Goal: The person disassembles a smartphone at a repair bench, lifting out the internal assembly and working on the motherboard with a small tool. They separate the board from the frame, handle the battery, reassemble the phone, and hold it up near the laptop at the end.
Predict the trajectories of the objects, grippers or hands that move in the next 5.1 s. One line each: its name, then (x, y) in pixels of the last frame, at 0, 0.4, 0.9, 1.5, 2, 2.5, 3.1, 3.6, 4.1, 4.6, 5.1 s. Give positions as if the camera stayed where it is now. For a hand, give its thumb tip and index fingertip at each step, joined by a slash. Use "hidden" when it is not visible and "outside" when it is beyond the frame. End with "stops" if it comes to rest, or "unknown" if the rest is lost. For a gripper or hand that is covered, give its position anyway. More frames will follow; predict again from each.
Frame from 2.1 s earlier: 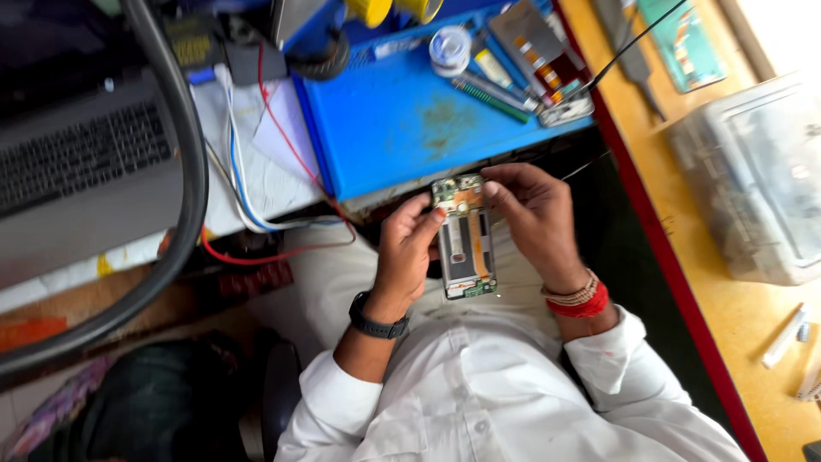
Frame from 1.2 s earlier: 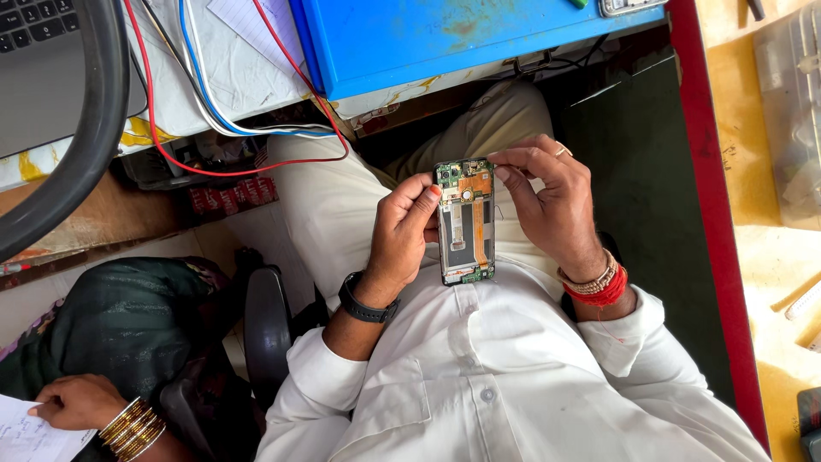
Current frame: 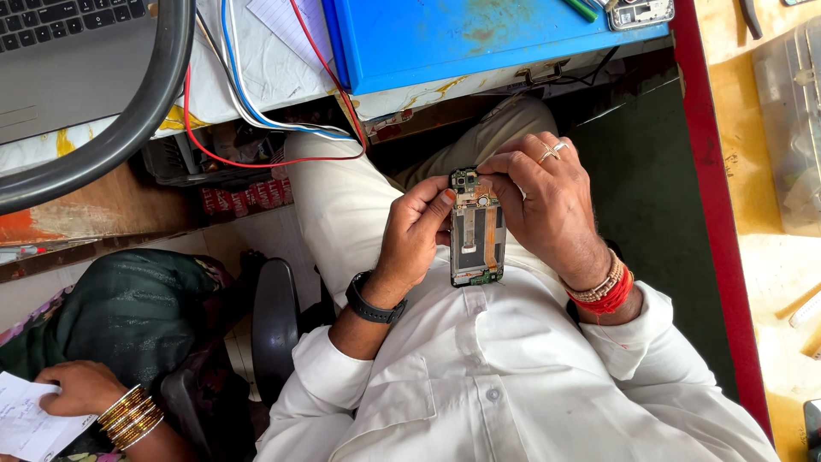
opened smartphone frame with circuit boards: (477, 227) (476, 227) (476, 228) (471, 229) (472, 230) (471, 231) (472, 233) (470, 237) (476, 243) (480, 246) (474, 244)
left hand: (449, 190)/(466, 183) (448, 191)/(465, 186) (457, 191)/(470, 192) (447, 189)/(461, 193) (448, 188)/(461, 192) (446, 189)/(459, 190) (449, 194)/(457, 165) (443, 198)/(451, 171) (444, 195)/(452, 168) (451, 198)/(462, 176) (452, 203)/(460, 189)
right hand: (487, 176)/(489, 167) (481, 175)/(485, 159) (481, 176)/(489, 156) (523, 156)/(523, 143) (496, 184)/(489, 176) (506, 188)/(498, 171) (491, 201)/(493, 181) (498, 225)/(491, 212) (491, 247)/(496, 229) (494, 250)/(500, 233) (535, 223)/(527, 204)

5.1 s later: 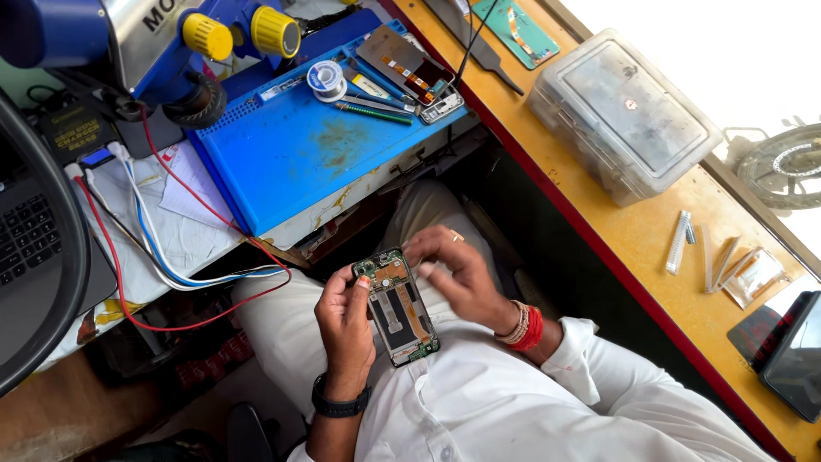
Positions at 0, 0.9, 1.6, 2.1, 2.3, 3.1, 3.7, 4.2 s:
opened smartphone frame with circuit boards: (396, 307) (406, 301) (410, 305) (412, 298) (411, 300) (414, 304) (413, 303) (383, 284)
left hand: (363, 280)/(366, 266) (374, 270)/(379, 255) (375, 267)/(381, 269) (390, 271)/(389, 267) (395, 271)/(394, 274) (400, 275)/(398, 277) (401, 275)/(397, 273) (357, 263)/(353, 267)
right hand: (423, 267)/(411, 255) (409, 259)/(405, 261) (408, 267)/(407, 265) (412, 259)/(412, 261) (412, 251)/(403, 250) (402, 252)/(398, 249) (389, 266)/(392, 264) (405, 238)/(391, 216)

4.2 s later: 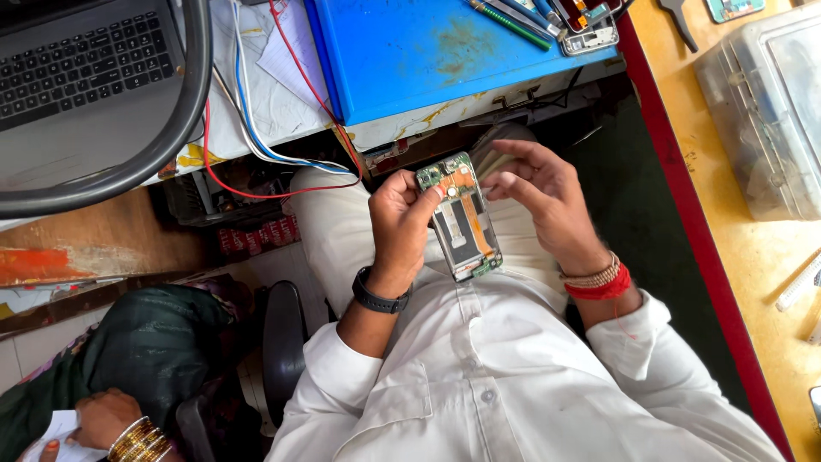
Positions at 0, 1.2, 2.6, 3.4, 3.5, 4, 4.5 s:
opened smartphone frame with circuit boards: (459, 217) (450, 140) (504, 160) (463, 194) (461, 188) (437, 104) (425, 40)
left hand: (440, 188)/(435, 190) (428, 124)/(420, 133) (466, 130)/(464, 124) (433, 162)/(427, 156) (430, 157)/(423, 159) (391, 87)/(386, 97) (387, 30)/(380, 6)
right hand: (502, 178)/(492, 150) (428, 198)/(457, 117) (538, 178)/(588, 127) outside (650, 386)/(660, 214) (451, 157)/(480, 93) (448, 81)/(456, 7)

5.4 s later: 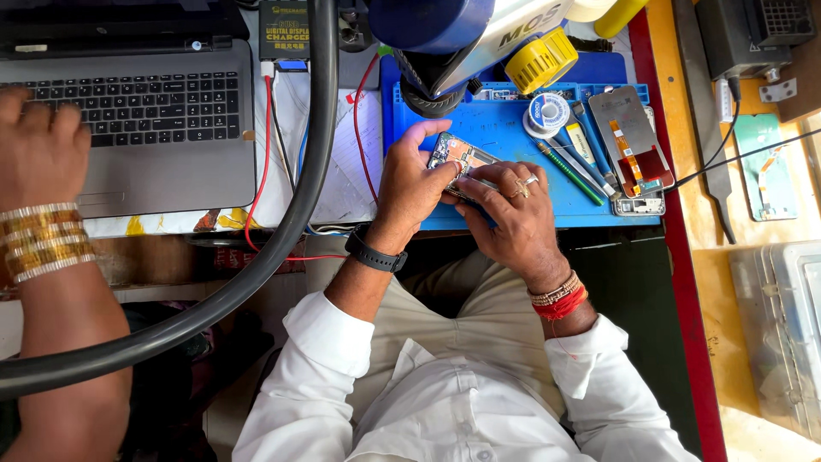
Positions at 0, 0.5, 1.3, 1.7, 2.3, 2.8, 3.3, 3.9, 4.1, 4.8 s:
right hand: (463, 207)/(466, 183) (463, 203)/(468, 194) (452, 198)/(454, 190) (444, 191)/(450, 181) (474, 199)/(476, 185) (460, 197)/(457, 183) (468, 200)/(466, 154) (464, 200)/(464, 160) (464, 198)/(468, 156) (482, 200)/(486, 161)

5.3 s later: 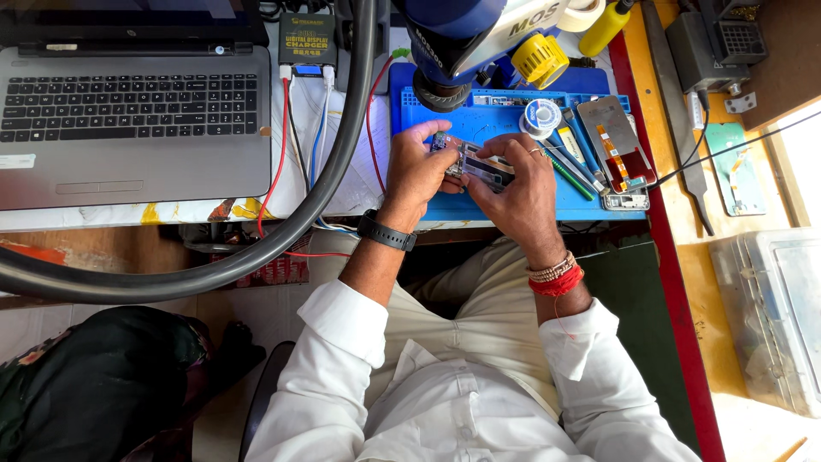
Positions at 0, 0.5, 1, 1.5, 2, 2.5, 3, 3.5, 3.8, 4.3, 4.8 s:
opened smartphone frame with circuit boards: (476, 163) (477, 163) (474, 162) (482, 169) (483, 192) (475, 196) (480, 244) (480, 276) (475, 257) (479, 259) (482, 251)
left hand: (455, 150)/(452, 123) (459, 144)/(453, 124) (456, 149)/(452, 122) (457, 152)/(450, 114) (453, 175)/(447, 132) (447, 179)/(445, 170) (464, 222)/(464, 212) (457, 250)/(458, 235) (451, 235)/(451, 222) (455, 233)/(455, 227) (455, 229)/(457, 221)
right hand: (468, 180)/(485, 155) (467, 177)/(494, 156) (455, 175)/(478, 153) (479, 190)/(511, 144) (488, 231)/(522, 175) (474, 238)/(523, 183) (496, 228)/(501, 221) (513, 247)/(507, 245) (572, 241)/(576, 243) (513, 281)/(526, 285) (540, 264)/(543, 259)

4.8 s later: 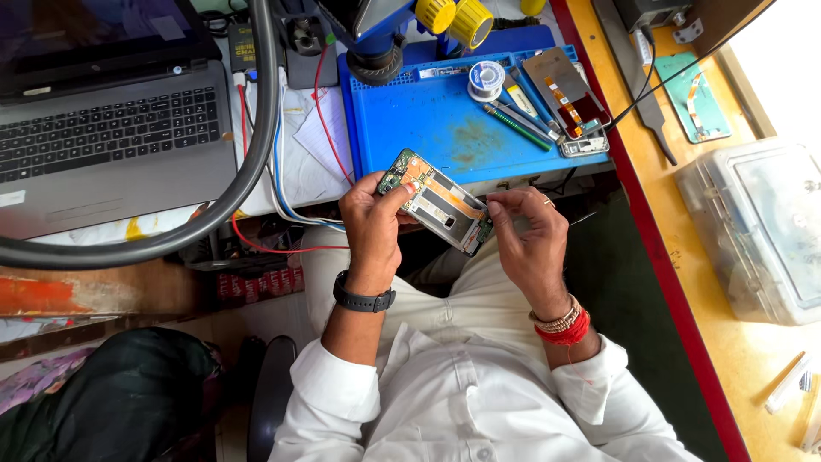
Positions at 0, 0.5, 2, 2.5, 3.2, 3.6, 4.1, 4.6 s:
opened smartphone frame with circuit boards: (436, 201) (419, 160) (421, 156) (417, 218) (449, 285) (443, 280) (452, 256) (411, 263)
phone display panel with orange flex cable: (566, 92) (566, 92) (591, 58) (528, 180) (528, 238) (520, 233) (520, 226) (530, 236)
left hand: (407, 184)/(410, 177) (390, 145)/(391, 139) (397, 128)/(398, 118) (413, 188)/(394, 161) (458, 259)/(451, 249) (478, 267)/(444, 243) (475, 251)/(447, 234) (395, 234)/(394, 206)
right hand: (493, 203)/(495, 198) (536, 140)/(544, 138) (600, 80)/(615, 69) (540, 191)/(524, 167) (537, 251)/(518, 227) (526, 247)/(509, 226) (527, 240)/(508, 215) (563, 245)/(512, 217)

